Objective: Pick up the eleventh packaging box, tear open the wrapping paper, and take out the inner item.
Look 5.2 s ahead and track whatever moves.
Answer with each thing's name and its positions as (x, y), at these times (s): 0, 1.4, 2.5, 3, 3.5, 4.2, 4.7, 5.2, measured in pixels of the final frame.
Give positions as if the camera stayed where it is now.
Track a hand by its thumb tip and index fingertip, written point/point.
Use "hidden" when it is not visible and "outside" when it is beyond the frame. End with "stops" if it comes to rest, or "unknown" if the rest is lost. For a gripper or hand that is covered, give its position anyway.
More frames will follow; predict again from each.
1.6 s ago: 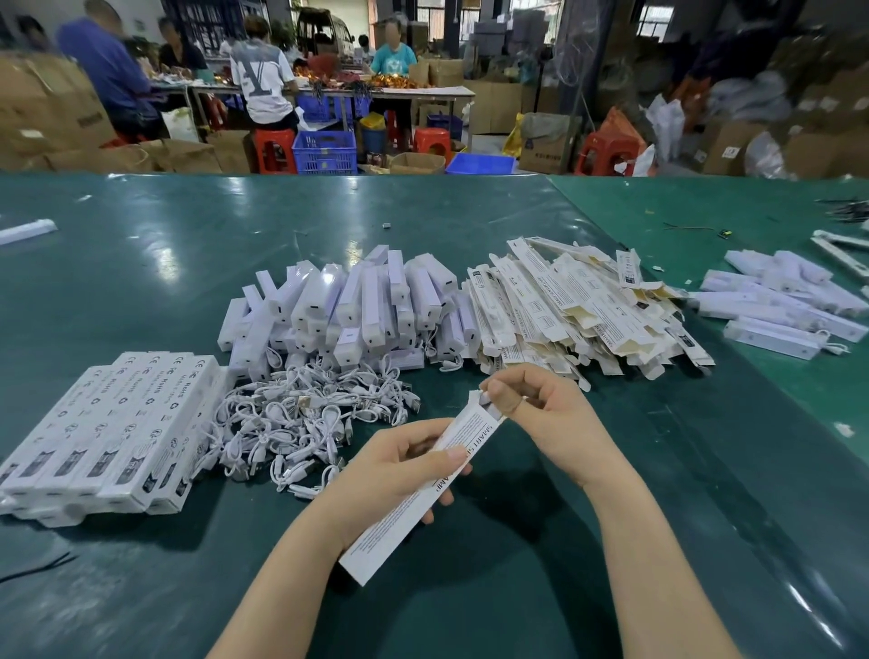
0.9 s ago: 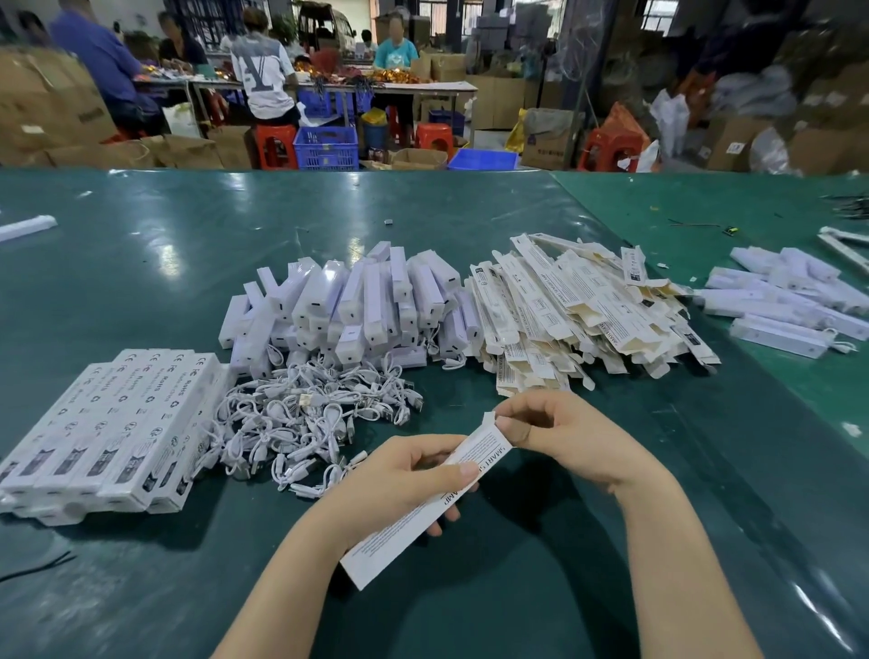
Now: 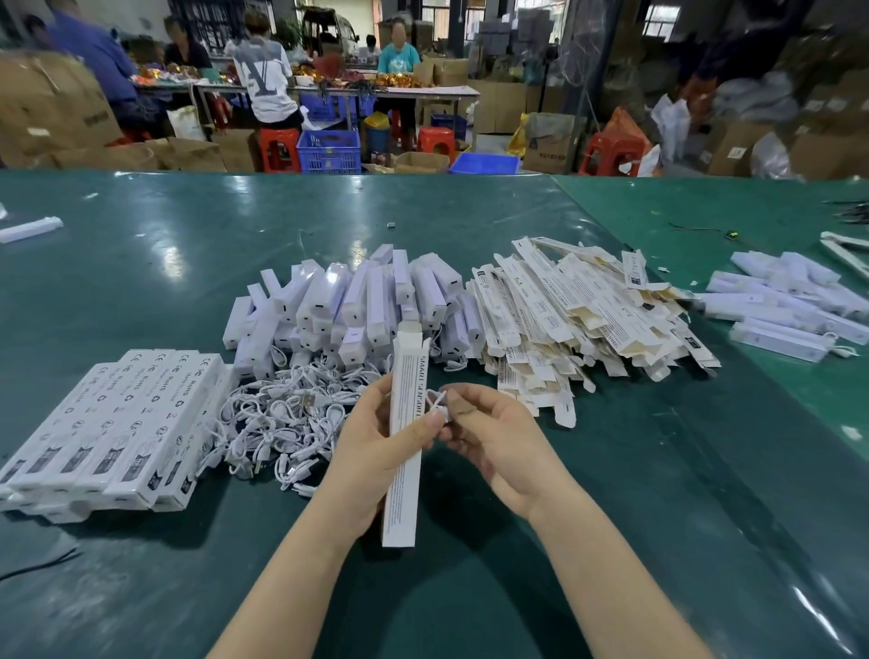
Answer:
long white printed packaging box: (405, 442) (398, 502) (410, 469) (415, 382) (433, 377) (453, 427) (459, 501) (456, 496)
coiled white USB cable: (437, 401) (472, 416) (464, 383) hidden hidden hidden hidden hidden
left hand: (440, 418)/(420, 375) (460, 452)/(471, 455) (464, 443)/(460, 395) (444, 408)/(443, 348) (446, 398)/(463, 354) (479, 368)/(438, 311) (491, 421)/(481, 392) (488, 417)/(463, 379)
right hand: (441, 397)/(433, 393) (476, 415)/(461, 410) (471, 379)/(460, 373) (437, 382)/(444, 362) (408, 404)/(431, 404) (483, 315)/(496, 301) (472, 377)/(464, 393) (465, 375)/(461, 373)

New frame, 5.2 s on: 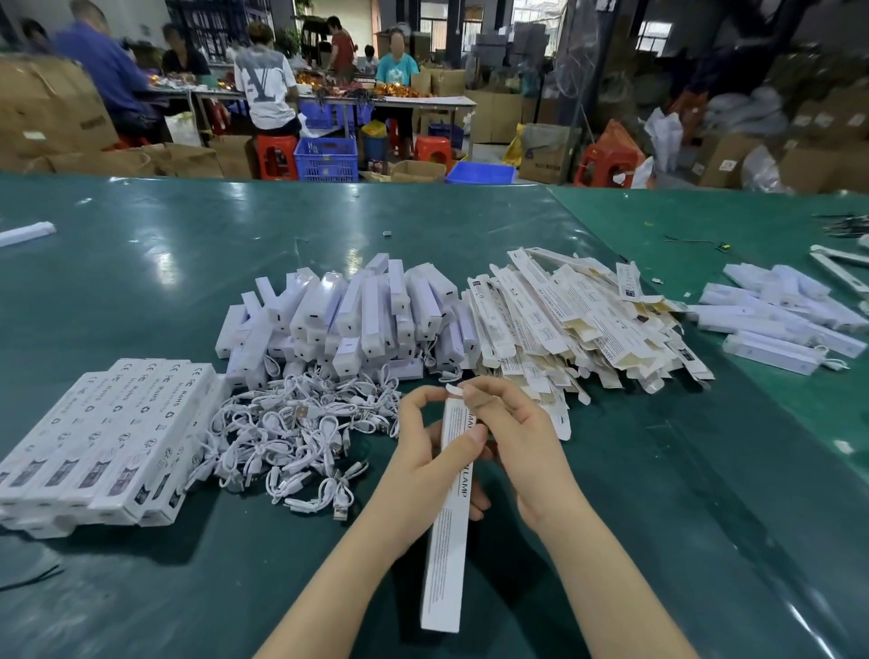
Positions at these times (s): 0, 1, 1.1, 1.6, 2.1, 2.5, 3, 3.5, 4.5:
long white printed packaging box: (449, 511) (448, 523) (448, 526) (451, 467) (435, 472) (333, 413) (351, 387) (384, 375) (366, 390)
left hand: (482, 430)/(457, 392) (476, 433)/(459, 391) (481, 439)/(463, 398) (469, 427)/(485, 428) (479, 451)/(466, 416) (350, 360)/(367, 366) (365, 342)/(383, 356) (397, 344)/(409, 345) (393, 358)/(372, 295)
right hand: (459, 388)/(455, 386) (449, 417)/(449, 414) (453, 418)/(455, 422) (500, 379)/(480, 387) (470, 388)/(465, 380) (316, 518)/(344, 377) (335, 461)/(363, 370) (368, 464)/(402, 372) (349, 492)/(365, 421)

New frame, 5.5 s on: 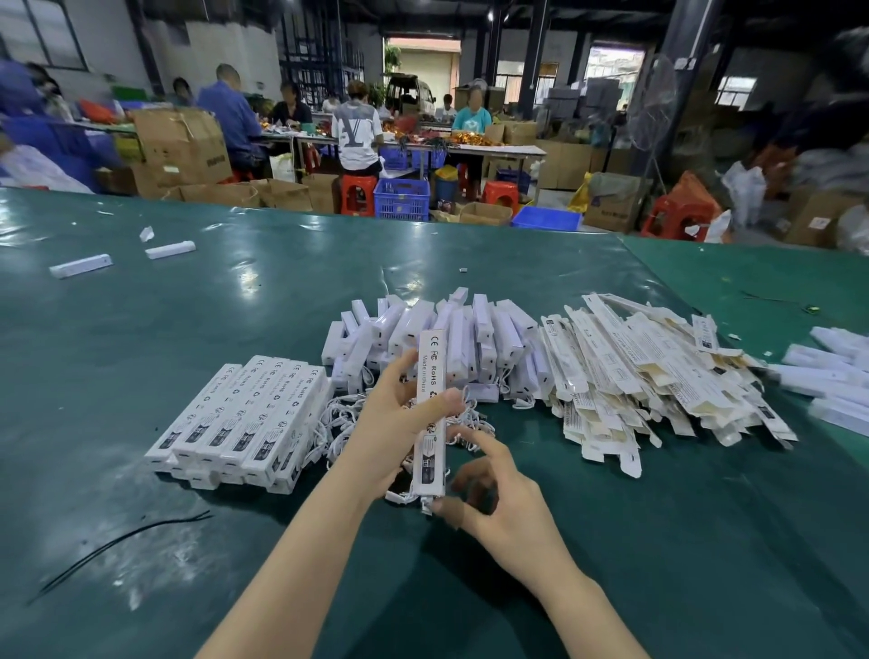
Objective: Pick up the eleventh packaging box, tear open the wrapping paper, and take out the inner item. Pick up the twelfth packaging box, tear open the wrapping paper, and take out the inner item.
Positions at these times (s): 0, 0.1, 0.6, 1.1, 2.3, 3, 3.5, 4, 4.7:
long white printed packaging box: (430, 413) (408, 418) (314, 396) (303, 405) (296, 411) stops
long white printed packaging box: (618, 336) (618, 336) (618, 336) (618, 336) (618, 336) (625, 335) (647, 334) (498, 443) (524, 520)
left hand: (459, 397)/(435, 352) (430, 392)/(423, 362) (335, 387)/(306, 382) (330, 385)/(294, 385) (320, 379)/(290, 371) (495, 401)/(508, 374) (520, 405)/(535, 385) (504, 389)/(533, 394) (570, 462)/(558, 417)
right hand: (427, 510)/(451, 433) (433, 502)/(455, 429) (455, 473)/(462, 435) (457, 479)/(454, 438) (465, 475)/(458, 443) (619, 389)/(625, 368) (662, 362)/(675, 361) (543, 446)/(532, 455) (559, 434)/(565, 410)

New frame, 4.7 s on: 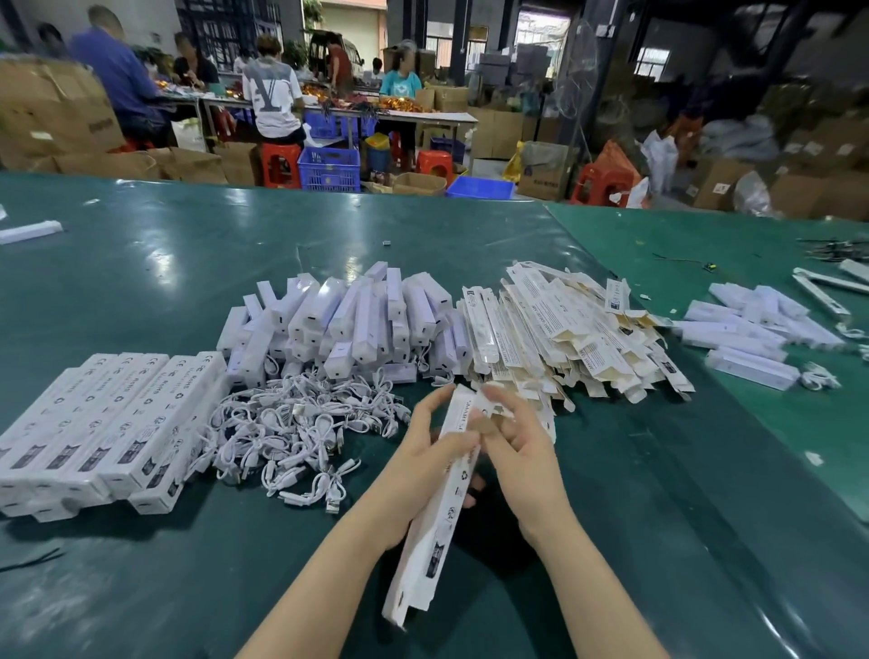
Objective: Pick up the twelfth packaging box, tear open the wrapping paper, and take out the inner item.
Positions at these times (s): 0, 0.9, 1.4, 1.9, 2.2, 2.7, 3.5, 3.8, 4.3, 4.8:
long white printed packaging box: (434, 505) (441, 545) (435, 545) (401, 494) (467, 389) (401, 420) (388, 427) (398, 436) stops
small white light bar: hidden hidden hidden hidden hidden (451, 326) (451, 387) (466, 393) (475, 397) (500, 383)
left hand: (479, 441)/(469, 393) (499, 458)/(458, 400) (483, 442)/(465, 402) (439, 415)/(463, 429) (432, 384)/(461, 388) (415, 391)/(418, 381) (399, 374)/(399, 373) (433, 406)/(417, 385) (440, 405)/(432, 397) (431, 388)/(431, 380)
right hand: (469, 412)/(475, 386) (476, 430)/(464, 419) (470, 427)/(454, 428) (430, 490)/(411, 444) (451, 419)/(459, 403) (427, 320)/(455, 315) (493, 393)/(498, 364) (501, 386)/(501, 362) (509, 382)/(511, 369) (543, 374)/(544, 362)

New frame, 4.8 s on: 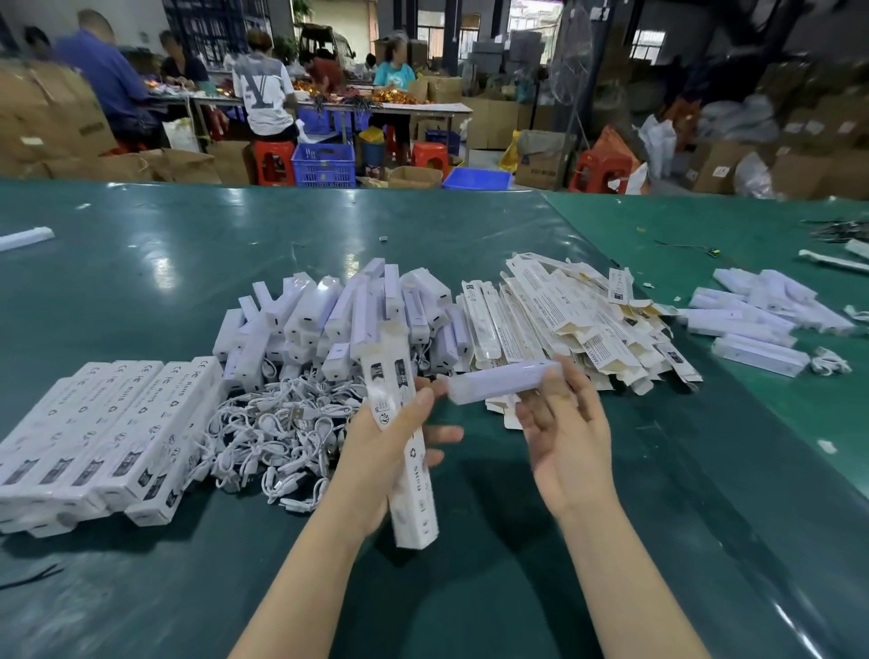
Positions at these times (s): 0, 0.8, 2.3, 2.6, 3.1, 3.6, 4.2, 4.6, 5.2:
long white printed packaging box: (401, 442) (431, 474) (411, 460) (400, 467) (421, 504) (421, 524) (420, 522) (422, 497) (421, 517)
small white light bar: (502, 380) (524, 430) (490, 376) (464, 396) (523, 376) (530, 405) (531, 406) hidden hidden
left hand: (430, 389)/(431, 379) (469, 421)/(471, 417) (419, 385)/(450, 404) (421, 391)/(449, 392) (467, 448)/(473, 453) (481, 477)/(486, 472) (479, 472)/(481, 474) (476, 446)/(469, 429) (461, 431)/(449, 422)
right hand: (546, 370)/(547, 358) (528, 388)/(505, 382) (534, 373)/(515, 365) (506, 380)/(486, 368) (554, 380)/(566, 365) (547, 370)/(558, 355) (555, 385)/(554, 346) (481, 407)/(476, 406) (455, 417)/(445, 424)

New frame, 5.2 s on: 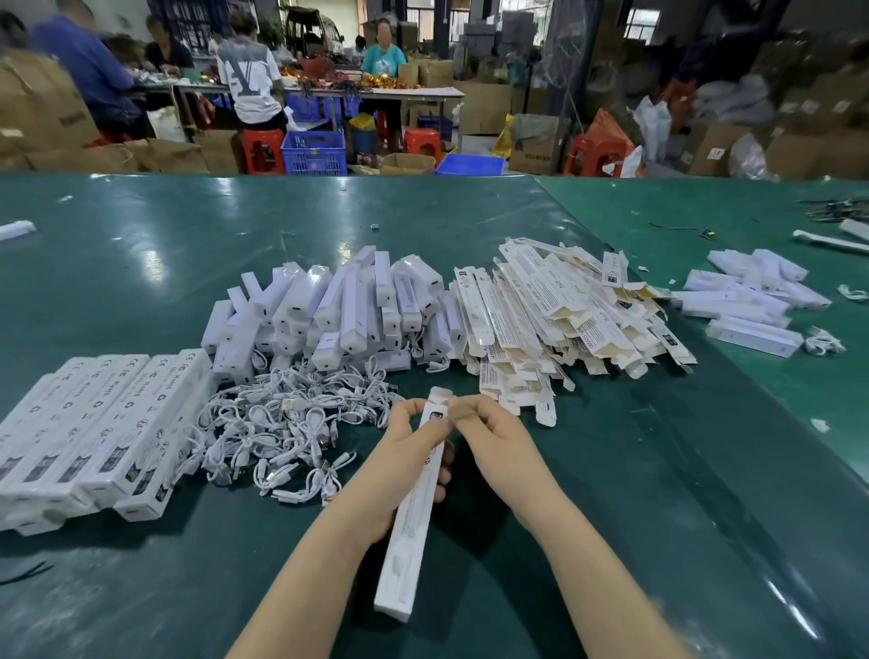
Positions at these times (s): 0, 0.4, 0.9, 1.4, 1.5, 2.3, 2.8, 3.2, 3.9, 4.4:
long white printed packaging box: (415, 505) (417, 514) (417, 522) (419, 516) (421, 517) (418, 501) (396, 485) (402, 492) (397, 444) (377, 451)
left hand: (454, 418)/(443, 410) (458, 414)/(449, 407) (472, 431)/(468, 430) (473, 432)/(443, 380) (477, 438)/(446, 381) (445, 404)/(442, 397) (400, 385)/(417, 412) (444, 402)/(443, 404) (470, 448)/(480, 432) (441, 460)/(451, 455)
right hand: (448, 404)/(438, 412) (448, 406)/(435, 413) (474, 405)/(460, 396) (462, 416)/(443, 411) (467, 414)/(447, 412) (472, 399)/(452, 392) (425, 425)/(417, 428) (454, 392)/(452, 392) (470, 418)/(465, 410) (456, 427)/(447, 422)

